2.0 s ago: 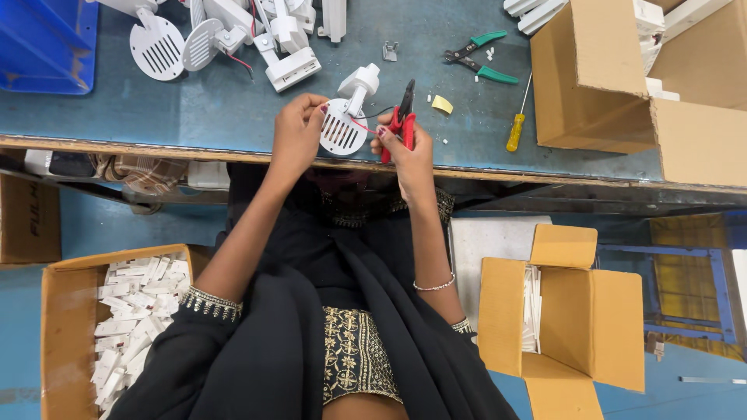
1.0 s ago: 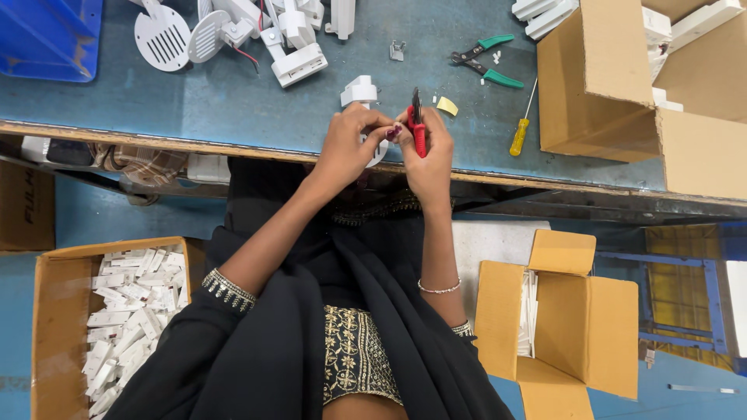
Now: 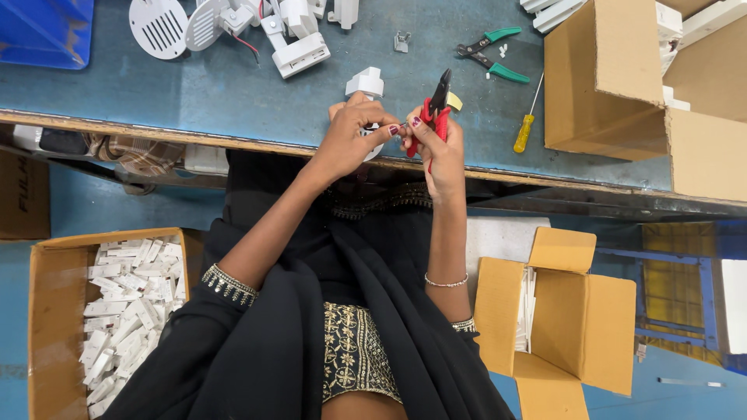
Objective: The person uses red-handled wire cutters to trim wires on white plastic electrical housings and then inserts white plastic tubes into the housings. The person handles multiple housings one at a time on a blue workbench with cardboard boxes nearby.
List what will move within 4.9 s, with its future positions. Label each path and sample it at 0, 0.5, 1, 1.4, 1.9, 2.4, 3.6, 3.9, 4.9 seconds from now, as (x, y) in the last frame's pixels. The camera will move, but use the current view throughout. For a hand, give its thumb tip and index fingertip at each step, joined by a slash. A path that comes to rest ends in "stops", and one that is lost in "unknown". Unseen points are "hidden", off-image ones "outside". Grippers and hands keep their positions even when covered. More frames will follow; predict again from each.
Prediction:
red-handled wire cutters: (435, 107) (435, 108) (433, 108) (433, 109) (431, 113) (429, 118) (404, 170) (408, 171) (503, 102)
left hand: (395, 133)/(398, 130) (395, 130)/(398, 128) (392, 134)/(396, 137) (393, 133)/(397, 138) (392, 135)/(394, 140) (391, 126)/(396, 127) (383, 138)/(387, 145) (384, 141)/(387, 147) unknown
right hand: (415, 118)/(412, 119) (415, 116)/(412, 117) (411, 114)/(410, 117) (412, 116)/(411, 118) (409, 121)/(409, 122) (407, 119)/(407, 117) (394, 177)/(388, 180) (391, 175)/(400, 188) (489, 101)/(493, 91)

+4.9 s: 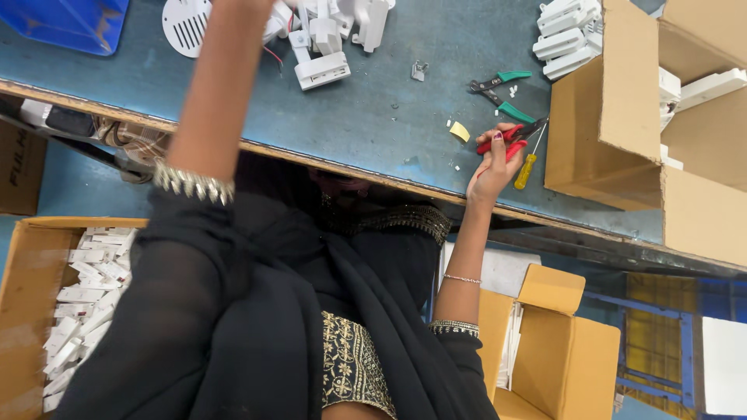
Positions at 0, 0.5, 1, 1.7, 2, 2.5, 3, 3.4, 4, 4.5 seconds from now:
red-handled wire cutters: (511, 138) (516, 139) (517, 141) (516, 144) (514, 148) (511, 150) (485, 146) (468, 132) stops
white plastic housing with slotted disc: hidden hidden hidden outside (472, 42) (414, 113) (425, 154) (429, 161) (426, 157) (423, 156)
right hand: (499, 135)/(503, 126) (500, 138)/(504, 129) (505, 138)/(508, 129) (502, 141)/(506, 131) (500, 144)/(504, 135) (496, 145)/(503, 137) (469, 146)/(474, 134) (446, 132)/(452, 118) (447, 135)/(457, 122) (447, 135)/(459, 119)

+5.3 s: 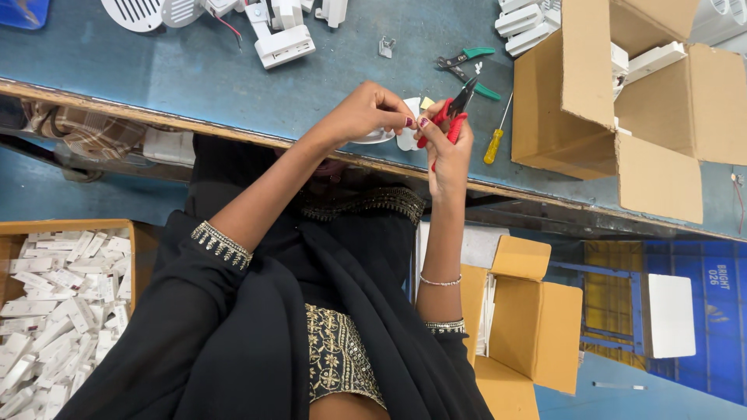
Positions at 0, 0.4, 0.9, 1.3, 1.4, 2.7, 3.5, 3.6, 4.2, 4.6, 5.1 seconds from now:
red-handled wire cutters: (451, 114) (445, 142) (441, 154) (447, 149) (427, 167) (411, 168) (414, 167) (415, 167) (500, 116) (480, 118) (472, 113)
white plastic housing with slotted disc: (396, 132) (395, 133) (393, 134) (393, 134) (393, 135) (385, 137) (385, 137) (386, 139) (398, 127) (377, 76) (330, 42)
left hand: (407, 121)/(410, 126) (404, 128)/(410, 134) (405, 126)/(413, 131) (405, 126)/(412, 132) (404, 128)/(410, 135) (399, 136)/(402, 144) (403, 136)/(405, 144) (403, 137)/(405, 143) (403, 121)/(414, 115) (382, 41)/(390, 38) (360, 88)/(367, 83)
right hand: (424, 120)/(432, 109) (427, 150)/(429, 137) (420, 156)/(424, 142) (425, 158)/(427, 146) (414, 172)/(411, 163) (398, 178)/(396, 174) (400, 172)/(402, 181) (403, 170)/(404, 177) (484, 114)/(491, 109) (467, 119)/(480, 109) (460, 115)/(476, 103)

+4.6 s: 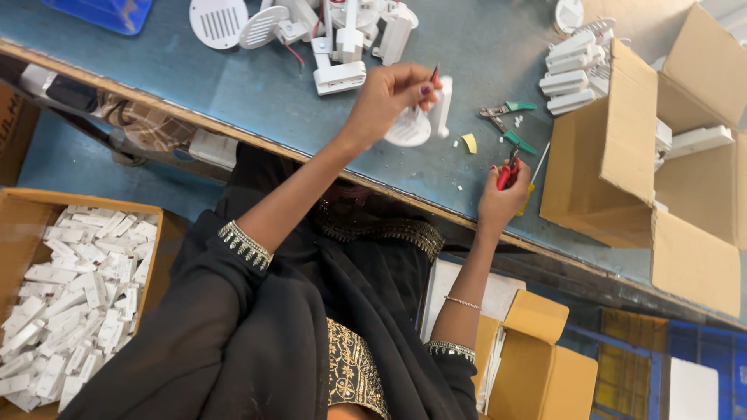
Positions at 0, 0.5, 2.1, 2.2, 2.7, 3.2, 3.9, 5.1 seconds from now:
white plastic housing with slotted disc: (420, 119) (382, 82) (391, 140) (386, 135) (383, 139) (412, 135) (417, 147) (416, 145)
white plastic tube: hidden hidden hidden hidden hidden hidden (499, 214) (471, 199)
left hand: (431, 90)/(438, 88) (402, 126)/(409, 123) (397, 134)/(406, 135) (393, 129)/(401, 129) (390, 132)/(401, 132) (413, 154)/(424, 156) (436, 185)/(436, 184) (436, 189)/(441, 185)

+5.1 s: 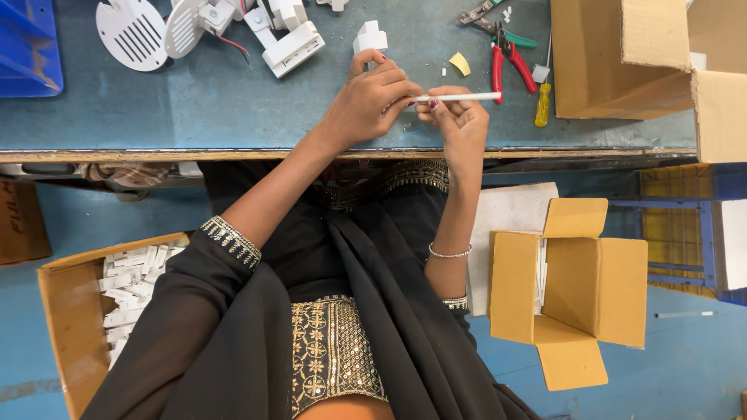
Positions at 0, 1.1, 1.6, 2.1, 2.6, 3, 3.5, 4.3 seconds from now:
white plastic housing with slotted disc: (373, 58) (385, 85) (387, 80) (389, 79) (389, 79) (391, 81) (390, 81) (467, 7)
white plastic tube: (458, 98) (438, 99) (437, 96) (434, 90) (430, 92) (424, 94) (410, 97) hidden
left hand: (413, 101)/(417, 94) (363, 39)/(349, 39) (380, 99)/(388, 61) (386, 98)/(375, 72) (387, 97)/(377, 72) (387, 104)/(378, 73) (388, 103)/(377, 74) (444, 27)/outside
right hand: (433, 99)/(431, 91) (414, 94)/(411, 91) (414, 94)/(411, 86) (408, 83)/(400, 86) (399, 84)/(397, 87) (415, 93)/(413, 84) (407, 93)/(407, 83) (597, 259)/(593, 264)

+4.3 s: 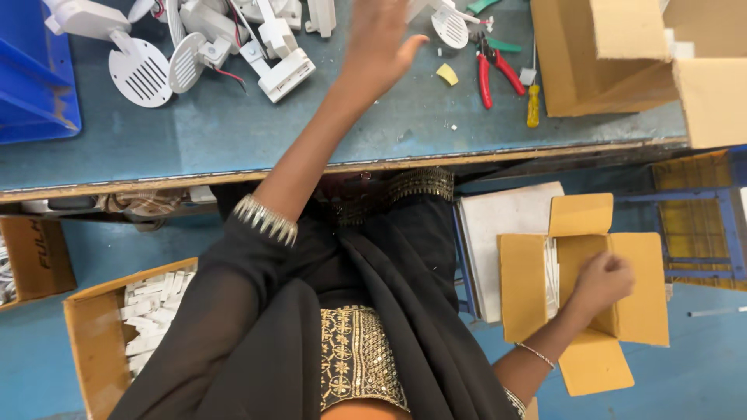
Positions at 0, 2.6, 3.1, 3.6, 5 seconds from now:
white plastic housing with slotted disc: (279, 69) hidden (309, 102) (325, 82) (344, 78)
bunch of white plastic tubes: hidden (398, 163) (327, 220) (416, 190) (424, 120)
right hand: (598, 250)/(595, 255) (407, 193)/(399, 191) (330, 218)/(339, 219) (414, 202)/(404, 209) (414, 127)/(405, 125)

